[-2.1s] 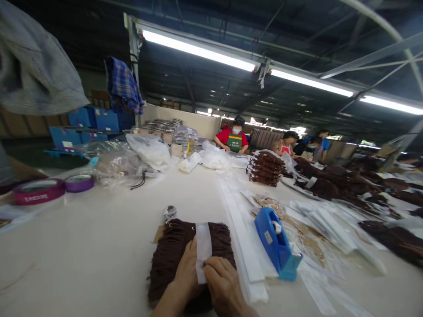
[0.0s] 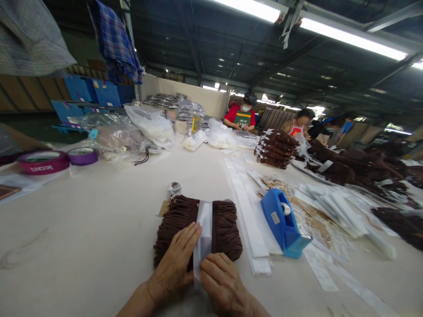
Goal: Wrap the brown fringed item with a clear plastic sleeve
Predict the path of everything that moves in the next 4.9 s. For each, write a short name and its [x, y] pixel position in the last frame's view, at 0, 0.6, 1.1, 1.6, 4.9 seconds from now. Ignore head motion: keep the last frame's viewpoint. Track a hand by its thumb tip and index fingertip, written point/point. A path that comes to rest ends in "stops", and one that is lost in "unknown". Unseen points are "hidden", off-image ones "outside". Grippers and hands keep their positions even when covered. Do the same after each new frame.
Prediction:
left hand: [191, 256]/[202, 230] [193, 260]/[210, 243] [200, 264]/[210, 242] [198, 262]/[210, 243] [190, 267]/[202, 253]
right hand: [205, 280]/[200, 285] [217, 214]/[208, 206] [211, 204]/[208, 200] [213, 205]/[205, 199] unknown

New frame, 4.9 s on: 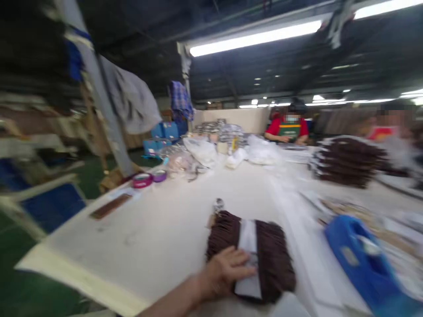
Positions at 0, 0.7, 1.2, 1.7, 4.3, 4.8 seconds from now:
brown fringed item: [250, 256] [247, 246] [243, 247] [244, 245] [246, 252] [245, 252]
clear plastic sleeve: [248, 255] [250, 243] [246, 249] [247, 251] [248, 261] [248, 261]
white padding sheet: hidden [267, 294] [273, 295] hidden [272, 309] [272, 309]
left hand: [237, 286]/[248, 275] [227, 261]/[257, 266] [225, 275]/[255, 273] [231, 271]/[254, 276] [235, 292]/[254, 295] [240, 303]/[252, 301]

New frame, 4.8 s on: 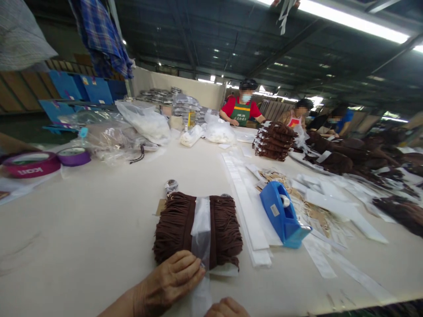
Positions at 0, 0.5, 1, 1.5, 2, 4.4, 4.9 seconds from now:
clear plastic sleeve: [201, 238] [200, 238] [200, 229] [202, 223] [202, 223] hidden hidden
left hand: [192, 283]/[205, 274] [190, 282]/[201, 279] [185, 278]/[192, 272] [191, 256]/[203, 240] [189, 252]/[205, 235] unknown

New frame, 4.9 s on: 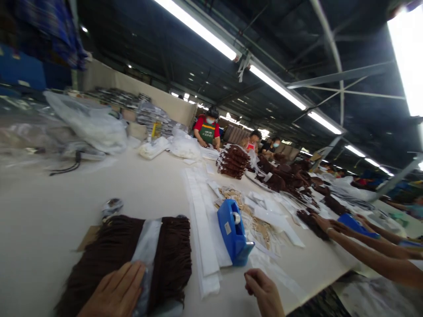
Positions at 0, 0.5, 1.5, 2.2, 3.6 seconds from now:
clear plastic sleeve: hidden [159, 257] [165, 264] [163, 261] [150, 266]
right hand: [245, 271]/[246, 277] [157, 253]/[157, 259] [153, 244]/[147, 248] [165, 227]/[160, 230] [157, 299]/[147, 291]

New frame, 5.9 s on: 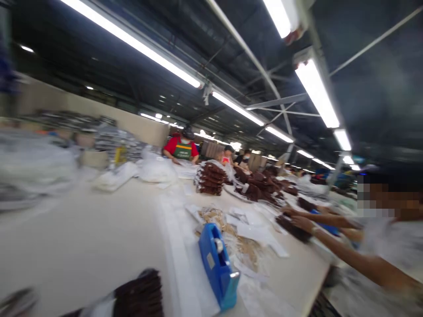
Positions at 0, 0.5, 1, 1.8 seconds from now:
brown fringed item: [122, 301] outside outside outside
clear plastic sleeve: [99, 309] outside outside outside
plastic-wrapped metal ring: [18, 301] [18, 301] [43, 297] [33, 294]

